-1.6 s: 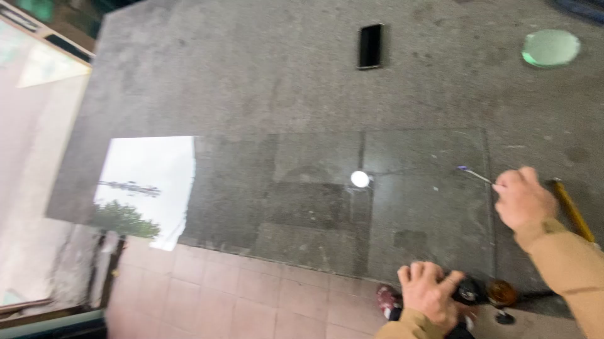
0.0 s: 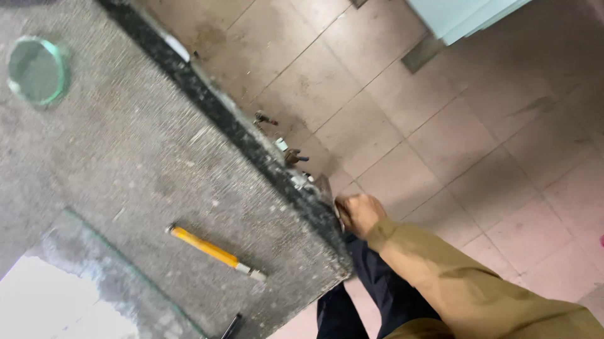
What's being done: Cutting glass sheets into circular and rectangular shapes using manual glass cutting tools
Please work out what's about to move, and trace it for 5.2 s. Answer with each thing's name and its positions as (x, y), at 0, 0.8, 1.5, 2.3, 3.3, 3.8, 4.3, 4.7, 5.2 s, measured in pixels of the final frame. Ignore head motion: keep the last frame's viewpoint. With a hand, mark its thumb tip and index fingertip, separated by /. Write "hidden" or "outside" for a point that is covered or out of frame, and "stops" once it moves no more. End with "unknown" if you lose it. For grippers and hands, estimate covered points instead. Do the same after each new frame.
thin oil swab with purple tip: hidden (378, 209) outside outside (185, 300) (145, 270) stops
black circle cutter with amber knob: (231, 328) (231, 328) (231, 328) (231, 328) (231, 328) (231, 328) outside outside outside
right hand: (341, 211)/(338, 208) (396, 237)/(393, 228) outside outside (197, 313)/(207, 307) (163, 285)/(158, 272) outside/(228, 327) (241, 337)/(255, 328) (259, 323)/(259, 315)

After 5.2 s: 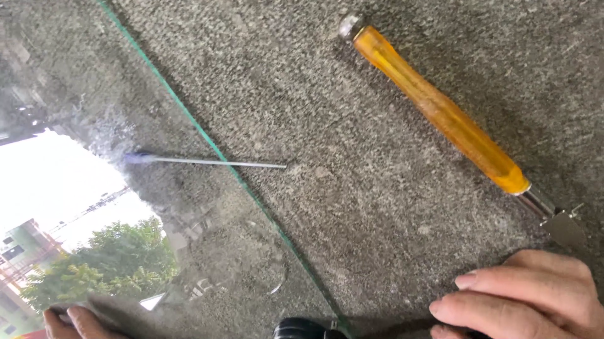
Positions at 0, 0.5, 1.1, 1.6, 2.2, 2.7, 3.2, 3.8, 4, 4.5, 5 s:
black circle cutter with amber knob: (311, 331) outside outside outside outside (325, 318) (348, 331) outside outside (302, 270) (297, 292)
right hand: (430, 316)/(441, 303) outside outside outside (229, 304)/(186, 242) (342, 297)/(431, 278) outside outside outside (322, 276)/(312, 260) (468, 69)/(525, 81)

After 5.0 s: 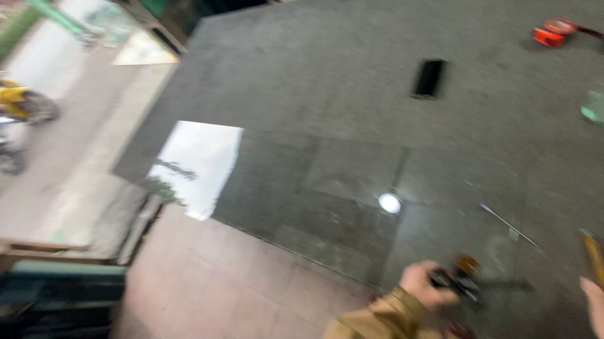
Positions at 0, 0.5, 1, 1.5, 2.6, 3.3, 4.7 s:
thin oil swab with purple tip: (509, 225) (509, 225) (509, 225) (509, 225) (426, 198) (398, 188) (398, 188)
black circle cutter with amber knob: (466, 282) (342, 196) (339, 198) (344, 197) stops
yellow-handled glass cutter: (595, 262) (497, 313) (469, 326) (502, 328) (436, 203) (491, 160) (459, 147)
left hand: (449, 288)/(444, 273) (342, 212)/(332, 198) (341, 216)/(331, 200) (323, 216)/(305, 199) (305, 178)/(294, 176) (312, 170)/(296, 168) (316, 167)/(296, 165)
right hand: (570, 271)/(588, 291) (503, 330)/(508, 329) outside (491, 336)/outside (431, 212)/(435, 216) (475, 155)/(475, 153) (450, 141)/(453, 147)

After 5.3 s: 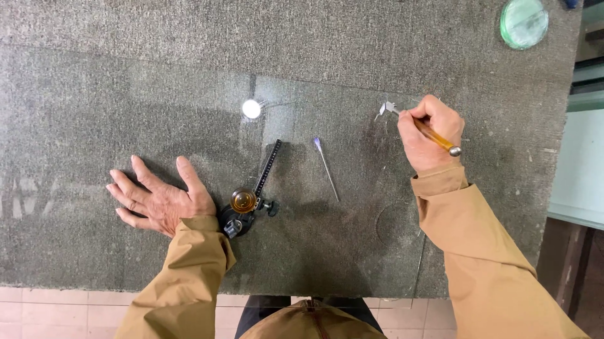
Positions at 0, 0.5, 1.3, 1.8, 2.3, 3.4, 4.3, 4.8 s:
yellow-handled glass cutter: (423, 129) (420, 148) (416, 183) (415, 205) (414, 232) (408, 284) (406, 320) (403, 338)
left hand: (180, 160)/(134, 158) (180, 161)/(134, 159) (179, 161)/(133, 160) (181, 162)/(133, 161) (183, 163)/(136, 163) (184, 165)/(136, 166) (181, 165)/(132, 169) (171, 171)/(122, 174)
right hand: (405, 114)/(411, 125) (403, 131)/(410, 143) (400, 165)/(407, 179) (398, 185)/(406, 199) (397, 211)/(403, 226) (391, 260)/(396, 275) (389, 294)/(396, 311) (387, 312)/(393, 328)

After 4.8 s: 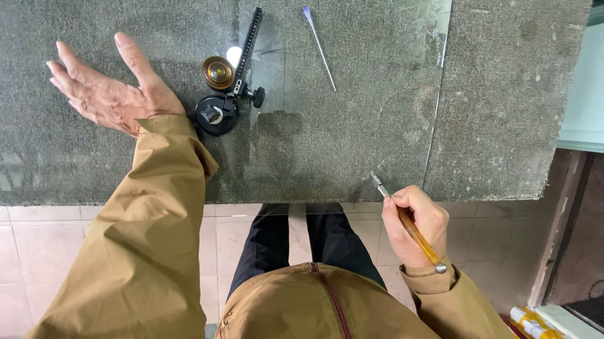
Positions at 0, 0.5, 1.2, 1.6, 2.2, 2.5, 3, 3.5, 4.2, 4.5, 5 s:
yellow-handled glass cutter: (408, 223) (422, 332) (390, 219) (384, 222) (423, 233) (414, 217) (596, 192) (584, 160) (516, 162) (512, 164) (532, 170)
large clear glass sheet: (212, 104) (212, 104) (187, 82) (214, 100) (164, 110) (406, 203) stops
narrow clear glass strip: hidden hidden hidden hidden (443, 121) (436, 103) (431, 107) (448, 101) (448, 106) (450, 106) (445, 117)
left hand: (121, 40)/(59, 44) (143, 240)/(123, 232) (316, 197)/(324, 206) (310, 193)/(326, 203) (308, 194)/(328, 204) (342, 216)/(345, 222) (406, 213)/(399, 212) (409, 198)/(411, 210) (409, 189)/(411, 192) stops
right hand: (390, 200)/(397, 215) (394, 302)/(392, 309) (374, 204)/(367, 218) (369, 203)/(366, 223) (405, 217)/(397, 237) (399, 210)/(389, 225) (595, 170)/(550, 181) (548, 164)/(545, 164) (488, 168)/(490, 166) (484, 171)/(491, 168) (504, 177)/(514, 175)

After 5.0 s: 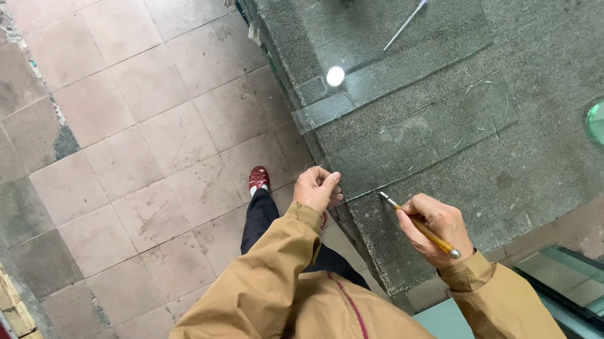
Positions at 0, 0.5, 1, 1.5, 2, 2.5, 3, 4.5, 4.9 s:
yellow-handled glass cutter: (420, 225) (396, 172) (401, 184) (410, 195) (404, 198) (465, 238) (492, 332) (430, 284) (457, 329)
narrow clear glass strip: (415, 141) (402, 149) (402, 149) (405, 148) (415, 144) (434, 139) stops
small square glass piece: hidden hidden hidden hidden (338, 194) (364, 194) (438, 216) (422, 219) (427, 213)
left hand: (338, 175)/(335, 183) (339, 178)/(336, 186) (339, 178)/(336, 185) (326, 185)/(324, 191) (325, 192)/(324, 199) (349, 201)/(347, 199) (426, 230)/(414, 235) (419, 212)/(433, 189) (413, 219)/(416, 208)
right hand: (400, 212)/(406, 219) (378, 161)/(384, 161) (383, 172)/(389, 174) (410, 197)/(400, 156) (408, 201)/(399, 159) (452, 216)/(438, 208) (512, 325)/(475, 306) (430, 265)/(432, 271) (446, 309)/(440, 306)

